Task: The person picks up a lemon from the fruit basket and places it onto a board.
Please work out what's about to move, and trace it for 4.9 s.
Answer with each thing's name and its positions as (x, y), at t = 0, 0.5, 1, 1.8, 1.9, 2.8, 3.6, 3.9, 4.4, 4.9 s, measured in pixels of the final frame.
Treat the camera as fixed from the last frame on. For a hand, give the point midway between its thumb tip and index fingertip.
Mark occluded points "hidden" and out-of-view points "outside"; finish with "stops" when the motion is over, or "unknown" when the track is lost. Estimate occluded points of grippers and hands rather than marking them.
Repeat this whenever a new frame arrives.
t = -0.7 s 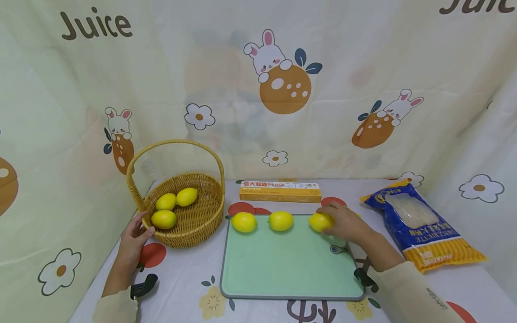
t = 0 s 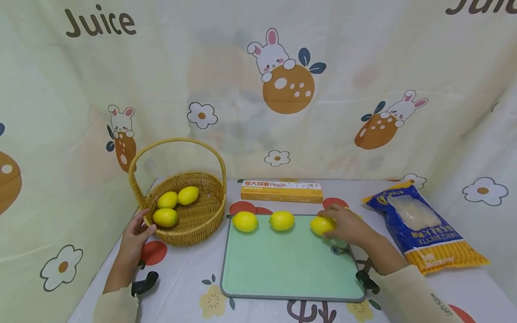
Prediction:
right hand: (326, 223) (327, 222) (322, 220) (294, 215) (289, 213) (244, 210) (204, 213) (194, 216) (184, 219) (181, 218)

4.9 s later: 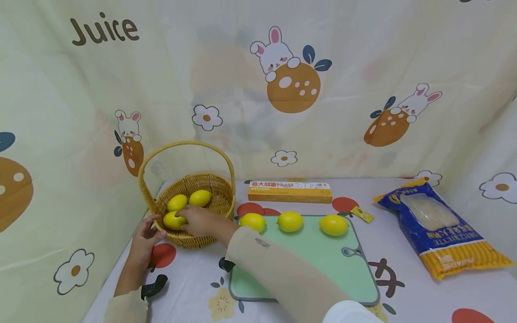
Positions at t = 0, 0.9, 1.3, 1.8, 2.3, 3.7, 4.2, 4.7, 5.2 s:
yellow lemon: (174, 221) (175, 219) (177, 222) (183, 221) (186, 220) (209, 217) (224, 227) (232, 241) (243, 250)
right hand: (188, 220) (186, 218) (185, 222) (194, 216) (197, 213) (218, 215) (233, 226) (240, 239) (250, 248)

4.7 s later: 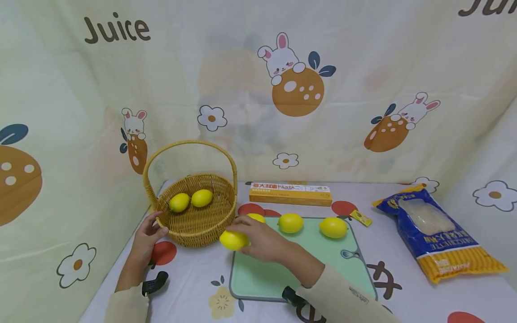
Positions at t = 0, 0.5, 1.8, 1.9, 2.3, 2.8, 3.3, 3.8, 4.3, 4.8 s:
yellow lemon: (234, 240) (244, 249) (252, 263) stops
right hand: (242, 238) (252, 247) (259, 262) (259, 262) (260, 262) (259, 261) (259, 262) (256, 261) (249, 244) (237, 224)

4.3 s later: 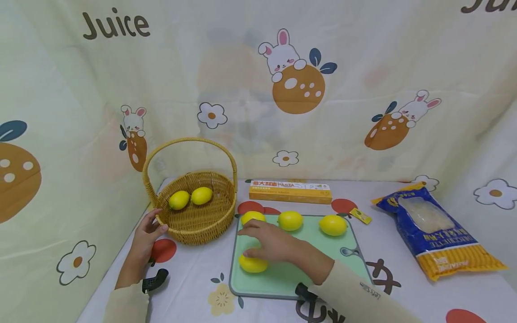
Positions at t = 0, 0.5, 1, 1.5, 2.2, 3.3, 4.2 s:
yellow lemon: (201, 196) (201, 196) (201, 196) (201, 196) (201, 196) (199, 196) (203, 208)
right hand: (248, 242) (237, 222) (232, 209) (226, 204) (217, 204) (208, 200) (212, 206)

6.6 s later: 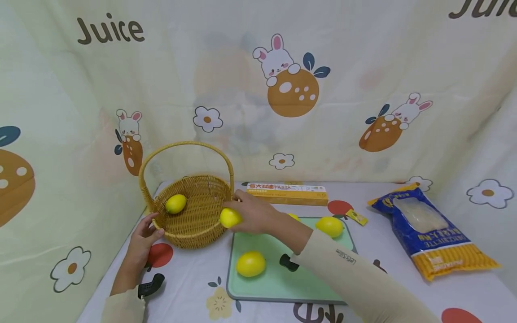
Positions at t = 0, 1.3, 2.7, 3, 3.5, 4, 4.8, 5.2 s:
yellow lemon: (231, 217) (263, 234) (285, 251) (288, 256) (291, 259) stops
right hand: (235, 217) (266, 232) (287, 250) (289, 254) (292, 257) stops

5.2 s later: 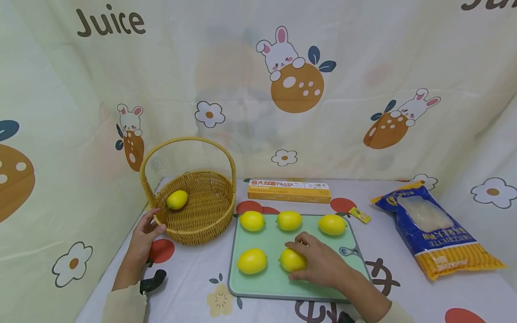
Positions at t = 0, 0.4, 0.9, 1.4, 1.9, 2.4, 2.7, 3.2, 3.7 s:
right hand: (293, 258) (291, 255) (274, 248) (249, 242) (233, 229) (220, 211) (215, 206) (208, 205) (198, 203)

